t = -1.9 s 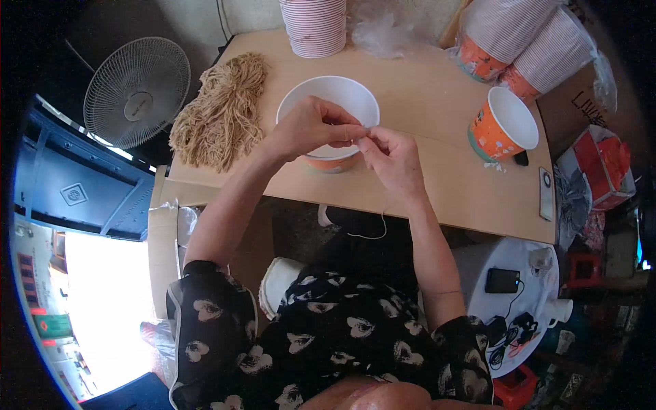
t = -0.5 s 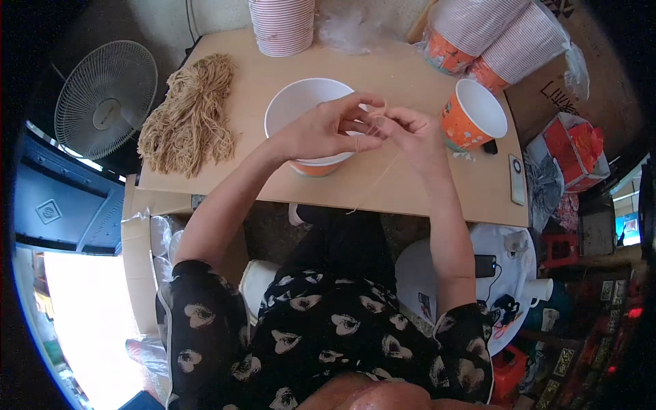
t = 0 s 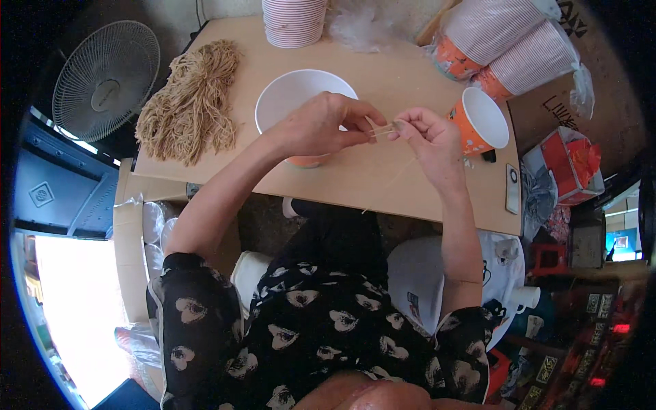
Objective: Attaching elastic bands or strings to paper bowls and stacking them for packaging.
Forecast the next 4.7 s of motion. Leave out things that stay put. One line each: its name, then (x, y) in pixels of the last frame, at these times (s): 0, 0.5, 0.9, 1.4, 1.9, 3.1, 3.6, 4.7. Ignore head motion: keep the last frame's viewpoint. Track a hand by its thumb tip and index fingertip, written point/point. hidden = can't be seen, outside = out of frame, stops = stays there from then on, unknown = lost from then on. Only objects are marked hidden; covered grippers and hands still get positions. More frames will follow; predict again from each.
orange paper bowl: (303, 113) (316, 106) (321, 104) (326, 98) (320, 112) stops
piece of tan twine: (387, 133) (382, 124) (384, 113) (371, 122) (361, 125) (370, 124) (371, 137) (373, 131)
left hand: (366, 138)/(378, 123) (382, 115)/(388, 134) (374, 119)/(378, 124) (364, 124)/(370, 113) (347, 143)/(367, 126) (363, 127)/(365, 127) (367, 128)/(370, 129) (365, 132)/(368, 129)
right hand: (400, 121)/(396, 121) (400, 114)/(398, 111) (394, 109)/(390, 108) (382, 110)/(371, 111) (375, 120)/(367, 124) (392, 122)/(390, 108) (377, 141)/(380, 132) (378, 134)/(379, 129)

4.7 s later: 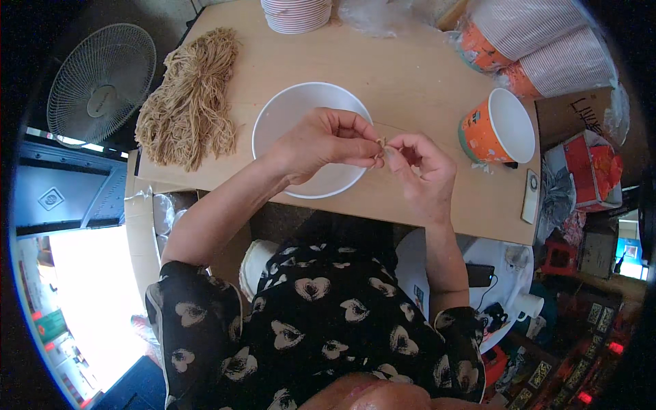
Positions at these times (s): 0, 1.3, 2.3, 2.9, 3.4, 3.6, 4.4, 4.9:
right hand: (389, 151)/(390, 144) (398, 143)/(386, 150) (402, 145)/(401, 136) (387, 152)/(388, 141) (386, 157)/(387, 145) (391, 156)/(388, 144) (391, 153)/(395, 151) (400, 142)/(397, 141)

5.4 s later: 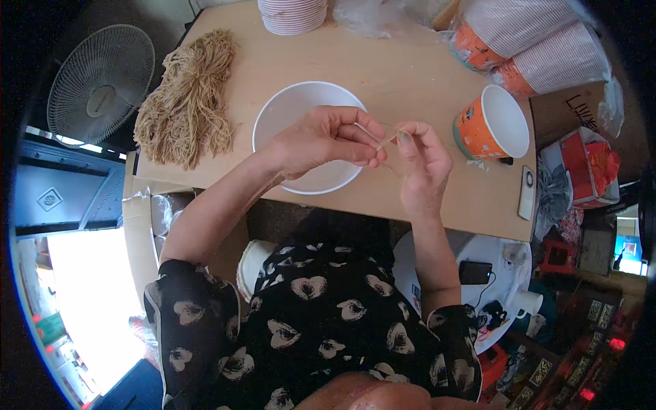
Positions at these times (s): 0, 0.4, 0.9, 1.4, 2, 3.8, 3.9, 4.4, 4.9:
orange paper bowl: (310, 135) (310, 135) (310, 135) (310, 135) (327, 87) stops
piece of tan twine: (384, 143) (395, 165) (399, 175) (379, 191) (354, 189) (328, 151) (328, 151) (318, 140) (314, 119)
left hand: (369, 157)/(381, 137) (378, 161)/(387, 149) (366, 177)/(372, 168) (317, 153)/(326, 148) (327, 50)/(346, 44) (364, 205)/(363, 202) (364, 204)/(363, 202) (365, 204)/(365, 200) (347, 200)/(349, 195)
right hand: (406, 135)/(403, 129) (391, 171)/(387, 167) (458, 186)/(449, 187) (441, 241)/(442, 240) (403, 250)/(407, 247) (383, 190)/(376, 211) (385, 188)/(378, 210) (376, 200)/(379, 212) (383, 178)/(384, 161)

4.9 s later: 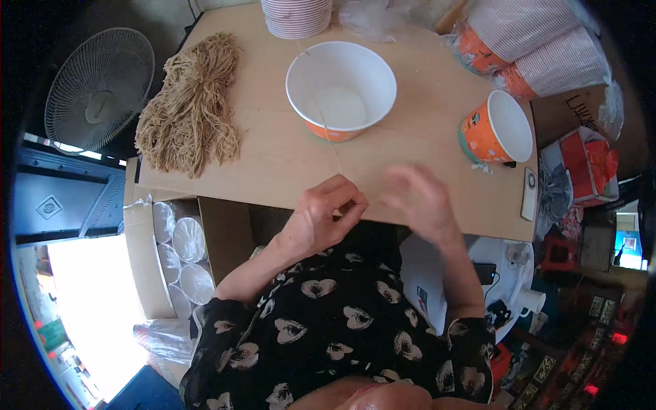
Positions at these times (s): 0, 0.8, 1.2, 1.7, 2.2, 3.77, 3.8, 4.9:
piece of tan twine: (325, 126) (290, 92) (292, 89) (292, 87) (298, 79) (357, 90) (356, 91) (354, 96)
left hand: (359, 208)/(361, 203) (315, 149)/(311, 149) (317, 142)/(314, 142) (319, 140)/(315, 140) (319, 137)/(316, 135) (334, 102)/(342, 93) (334, 102)/(343, 93) (334, 113)/(337, 98)
right hand: (394, 184)/(396, 167) (339, 140)/(341, 131) (339, 139)/(342, 130) (338, 140)/(341, 131) (330, 122)/(325, 116) (363, 94)/(360, 97) (364, 94)/(361, 97) (352, 97)/(344, 102)

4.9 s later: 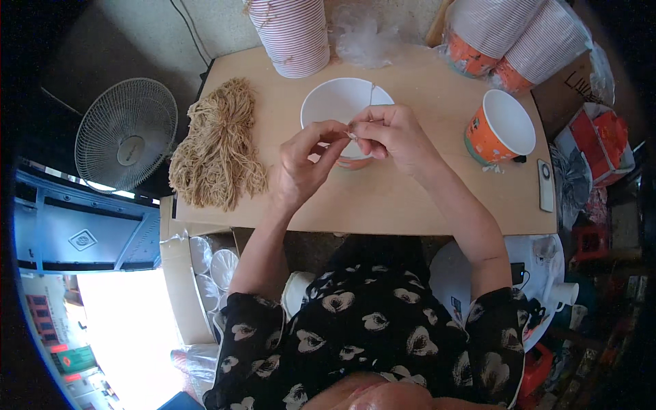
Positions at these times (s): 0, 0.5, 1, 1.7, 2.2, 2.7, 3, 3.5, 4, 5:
left hand: (344, 142)/(345, 129) (343, 147)/(343, 137) (327, 138)/(332, 134) (337, 145)/(340, 143) (339, 146)/(342, 142) (346, 152)/(347, 146) (342, 152)/(345, 148) (343, 157)/(345, 151) (346, 164)/(345, 158) (350, 168)/(344, 164)
right hand: (357, 126)/(352, 131) (353, 128)/(349, 136) (369, 131)/(367, 123) (349, 150)/(351, 145) (353, 148)/(355, 143) (356, 144)/(354, 143) (366, 143)/(360, 139) (356, 156)/(358, 152) (357, 159)/(357, 155) (359, 157)/(361, 156)

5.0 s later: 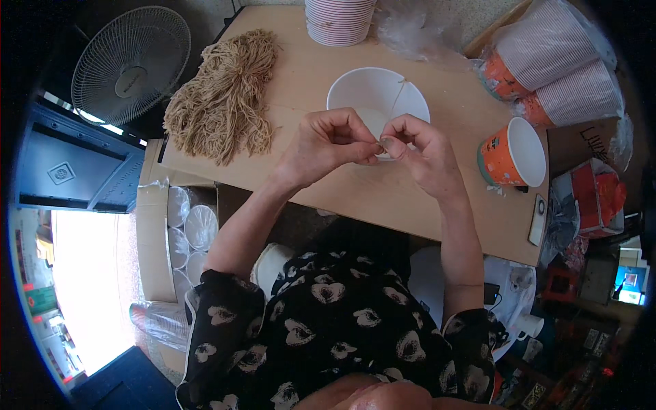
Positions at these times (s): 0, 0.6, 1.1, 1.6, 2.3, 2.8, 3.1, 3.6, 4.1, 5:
orange paper bowl: (377, 112) (377, 112) (385, 125) (402, 146) (419, 125) outside outside hidden outside outside
piece of tan twine: (390, 116) (392, 121) (399, 160) (448, 154) (453, 118) outside hidden hidden hidden hidden
left hand: (373, 150)/(368, 144) (372, 148)/(379, 127) (370, 163)/(371, 157) (355, 164)/(358, 157) (356, 99)/(365, 90) outside outside outside (215, 9)/(219, 11) (397, 169)/(409, 153)
right hand: (385, 142)/(386, 141) (396, 127)/(395, 131) (409, 163)/(413, 159) (469, 164)/(461, 164) (487, 147)/(486, 140) outside unknown

